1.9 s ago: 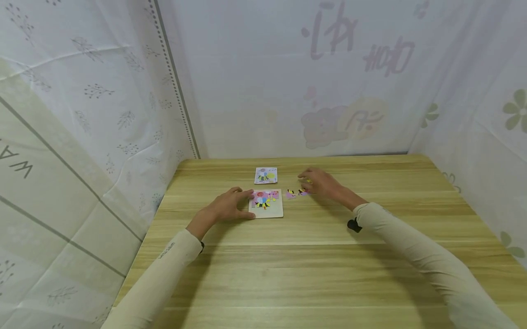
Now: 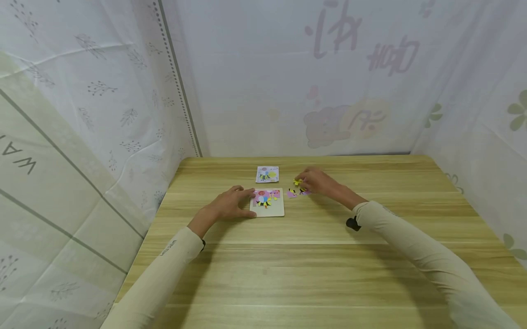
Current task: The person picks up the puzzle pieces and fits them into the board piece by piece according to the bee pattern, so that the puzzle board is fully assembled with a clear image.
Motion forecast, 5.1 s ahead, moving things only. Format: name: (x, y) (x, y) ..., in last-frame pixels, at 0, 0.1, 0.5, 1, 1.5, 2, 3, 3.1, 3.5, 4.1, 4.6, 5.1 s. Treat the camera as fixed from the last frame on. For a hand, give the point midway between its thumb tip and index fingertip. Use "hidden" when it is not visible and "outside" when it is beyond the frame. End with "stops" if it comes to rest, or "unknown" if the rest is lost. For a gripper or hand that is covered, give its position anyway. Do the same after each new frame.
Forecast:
yellow bee-face puzzle piece: (297, 183) (297, 184) (293, 186) (290, 189) (286, 193) (279, 196) (272, 201) stops
right hand: (293, 184) (292, 185) (289, 187) (286, 189) (282, 193) (276, 197) (269, 204) (269, 204) (269, 204) (279, 196) (285, 195) (284, 196)

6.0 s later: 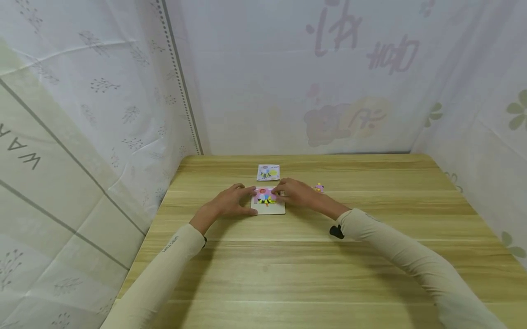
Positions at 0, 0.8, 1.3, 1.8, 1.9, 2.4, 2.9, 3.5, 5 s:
pink bee-tail corner puzzle piece: (276, 196) (261, 203) (258, 206) stops
pink puzzle piece with striped bee belly: (307, 188) (307, 188) (307, 188) (307, 188) (307, 188) (307, 188) (307, 188) hidden (291, 193)
right hand: (269, 198) (255, 207) (251, 209) (251, 211) (252, 211) (255, 209) (271, 201) (289, 192) (285, 194)

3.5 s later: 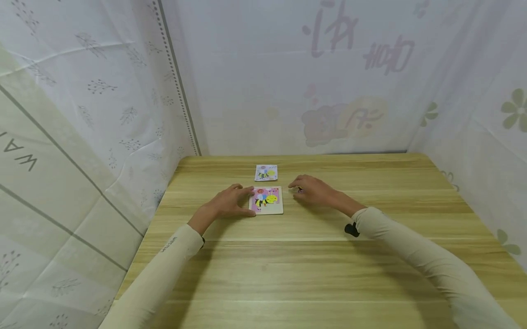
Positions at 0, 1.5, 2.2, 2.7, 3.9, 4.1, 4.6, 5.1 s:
pink puzzle piece with striped bee belly: hidden (289, 193) (275, 200) (267, 205) stops
right hand: (286, 192) (283, 194) (268, 201) (262, 207) (258, 211) (258, 211) (262, 209) (279, 200)

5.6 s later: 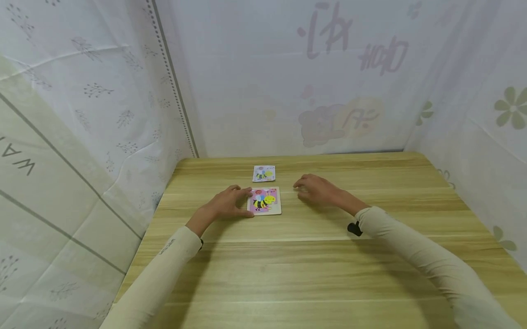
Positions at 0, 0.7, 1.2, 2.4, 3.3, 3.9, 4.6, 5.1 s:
pink flower corner puzzle piece: (315, 186) (315, 186) (312, 189) (290, 197) (280, 201) (274, 206) stops
right hand: (291, 192) (308, 189) (306, 190) (284, 200) (274, 203) (270, 208) stops

